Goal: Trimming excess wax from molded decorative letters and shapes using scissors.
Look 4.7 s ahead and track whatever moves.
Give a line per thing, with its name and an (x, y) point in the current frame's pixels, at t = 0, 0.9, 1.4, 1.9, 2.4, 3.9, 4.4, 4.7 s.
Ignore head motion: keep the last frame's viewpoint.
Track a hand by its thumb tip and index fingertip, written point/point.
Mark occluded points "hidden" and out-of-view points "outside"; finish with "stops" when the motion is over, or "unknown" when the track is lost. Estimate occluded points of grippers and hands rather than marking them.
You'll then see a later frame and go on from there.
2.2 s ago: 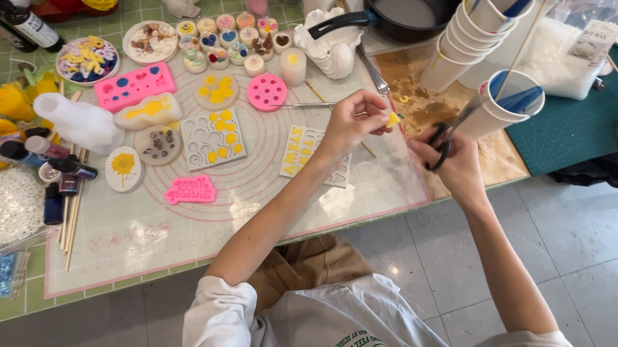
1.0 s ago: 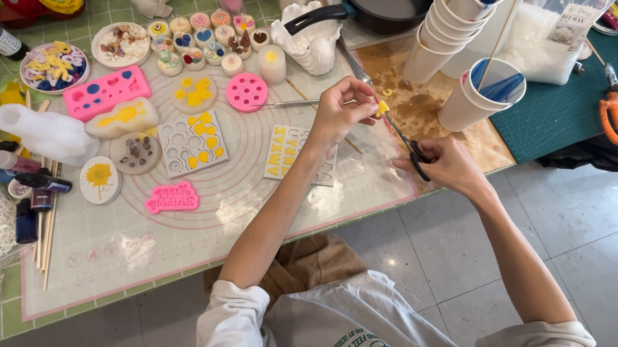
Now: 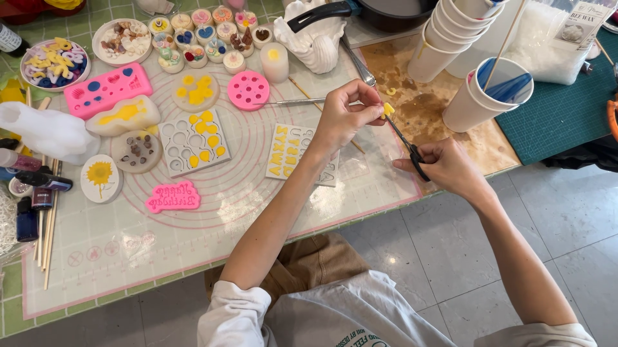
right hand: (397, 164)/(426, 177) (388, 165)/(412, 179) (395, 166)/(423, 179) (400, 166)/(428, 175) (391, 167)/(405, 182) (394, 165)/(423, 178) (397, 166)/(430, 179) (399, 165)/(421, 174)

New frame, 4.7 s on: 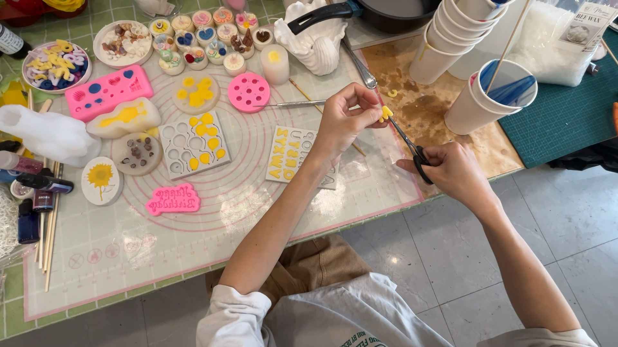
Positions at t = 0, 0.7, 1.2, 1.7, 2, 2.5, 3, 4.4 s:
black-handled scissors: (413, 150) (468, 116) (448, 122) (441, 126) (415, 156) stops
yellow wax letter: (386, 113) (426, 115) (410, 117) (406, 113) (396, 105) (396, 113) stops
left hand: (379, 109)/(374, 104) (402, 126)/(404, 102) (405, 117)/(408, 115) (401, 116)/(405, 111) (386, 105)/(391, 102) (387, 110)/(392, 108) stops
right hand: (402, 165)/(424, 175) (433, 121)/(426, 123) (419, 124)/(412, 131) (414, 128)/(403, 135) (400, 166)/(404, 179) (399, 171)/(425, 185) (398, 171)/(426, 185) (395, 173)/(421, 184)

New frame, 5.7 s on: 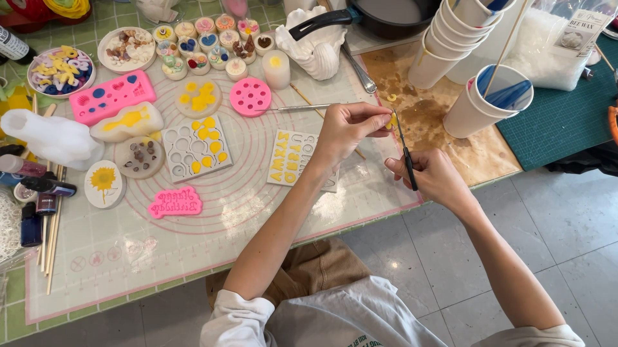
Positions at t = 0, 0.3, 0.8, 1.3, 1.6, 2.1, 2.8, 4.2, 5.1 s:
black-handled scissors: (407, 154) (411, 152) (399, 146) (375, 146) (370, 146) (355, 142) (325, 119) (345, 119) (390, 129)
grey silicone alphabet mold: (303, 160) (303, 160) (303, 160) (303, 160) (303, 160) (303, 160) (313, 177) (322, 179) (321, 176)
small yellow wax letter: hidden hidden hidden hidden hidden hidden hidden (317, 139) (350, 129)
left hand: (384, 118)/(390, 112) (382, 117)/(388, 111) (262, 74)/(258, 60) (71, 60)/(43, 56) (53, 49)/(36, 44) (284, 170)/(290, 156) (285, 148)/(291, 138) (311, 139)/(307, 135) (347, 126)/(347, 126)
right hand: (387, 162)/(405, 183) (392, 160)/(408, 182) (380, 161)/(380, 161) (360, 161)/(361, 148) (355, 159)/(361, 148) (340, 158)/(355, 151) (317, 145)/(327, 135) (324, 140)/(320, 133) (365, 139)/(360, 146)

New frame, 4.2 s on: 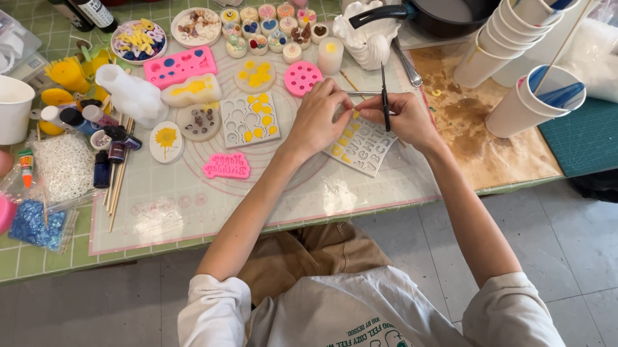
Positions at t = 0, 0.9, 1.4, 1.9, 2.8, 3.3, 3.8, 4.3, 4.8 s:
black-handled scissors: (384, 98) (427, 111) (432, 158) (435, 159) (442, 158) (441, 129) (363, 106) (368, 99) (370, 91)
grey silicone alphabet mold: (361, 141) (360, 139) (360, 139) (360, 139) (360, 139) (360, 139) (352, 137) (349, 137) (355, 138)
small yellow wax letter: (355, 115) (388, 107) (409, 116) (415, 119) (415, 116) hidden hidden hidden hidden
left hand: (350, 114)/(347, 110) (386, 104)/(386, 104) (412, 107)/(408, 114) (418, 109)/(416, 115) (415, 108)/(416, 113) (324, 96)/(329, 97) (327, 124)/(326, 113) (328, 121)/(324, 114) (321, 102)/(324, 107)
right hand: (362, 116)/(359, 110) (402, 118)/(395, 126) (420, 171)/(444, 181) (422, 173)/(447, 191) (425, 165)/(444, 189) (424, 136)/(431, 140) (355, 115)/(370, 114) (358, 114)/(359, 101) (359, 110)/(356, 96)

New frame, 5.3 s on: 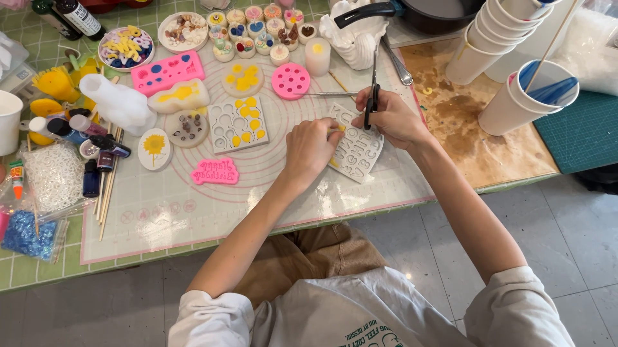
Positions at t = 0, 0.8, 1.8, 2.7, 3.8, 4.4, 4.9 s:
black-handled scissors: (373, 94) (399, 102) (412, 150) (414, 152) (465, 120) (462, 102) (423, 143)
small yellow wax letter: (342, 128) (341, 110) (389, 106) (391, 109) (424, 106) (424, 123) (395, 89)
left hand: (341, 133)/(336, 128) (334, 114)/(337, 114) (383, 106)/(383, 108) (385, 109)/(385, 112) (416, 105)/(420, 105) (422, 121)/(420, 125) (388, 90)/(387, 97)
right hand: (357, 124)/(357, 104) (399, 120)/(405, 107) (408, 166)/(414, 177) (409, 166)/(426, 182) (454, 124)/(438, 140) (436, 118)/(431, 120) (417, 151)/(427, 173)

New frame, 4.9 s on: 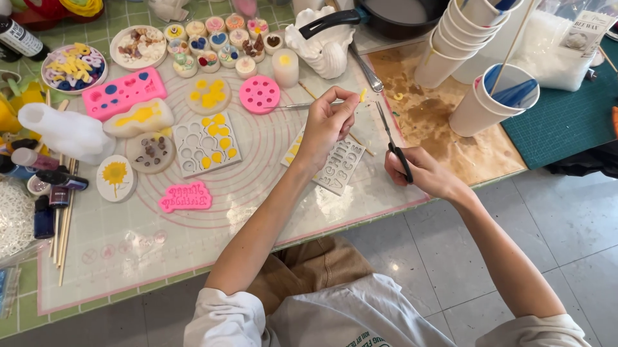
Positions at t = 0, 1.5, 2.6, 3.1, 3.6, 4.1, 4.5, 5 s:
black-handled scissors: (394, 147) (391, 151) (397, 115) (370, 112) (336, 117) (365, 110) (363, 101) (341, 95)
grey silicone alphabet mold: (323, 159) (323, 159) (323, 159) (323, 159) (323, 159) (323, 159) (323, 159) (319, 146)
left hand: (356, 98)/(355, 105) (361, 105)/(361, 113) (370, 112)/(367, 113) (129, 8)/(119, 5) (76, 61)/(71, 67) (72, 56)/(78, 60) (165, 30)/(158, 36) (298, 136)/(299, 122)
right hand: (389, 156)/(400, 176) (384, 161)/(405, 183) (377, 132)/(370, 116) (372, 129)/(365, 130) (343, 127)/(340, 121) (365, 122)/(351, 114) (362, 114)/(361, 114) (339, 110)/(342, 106)

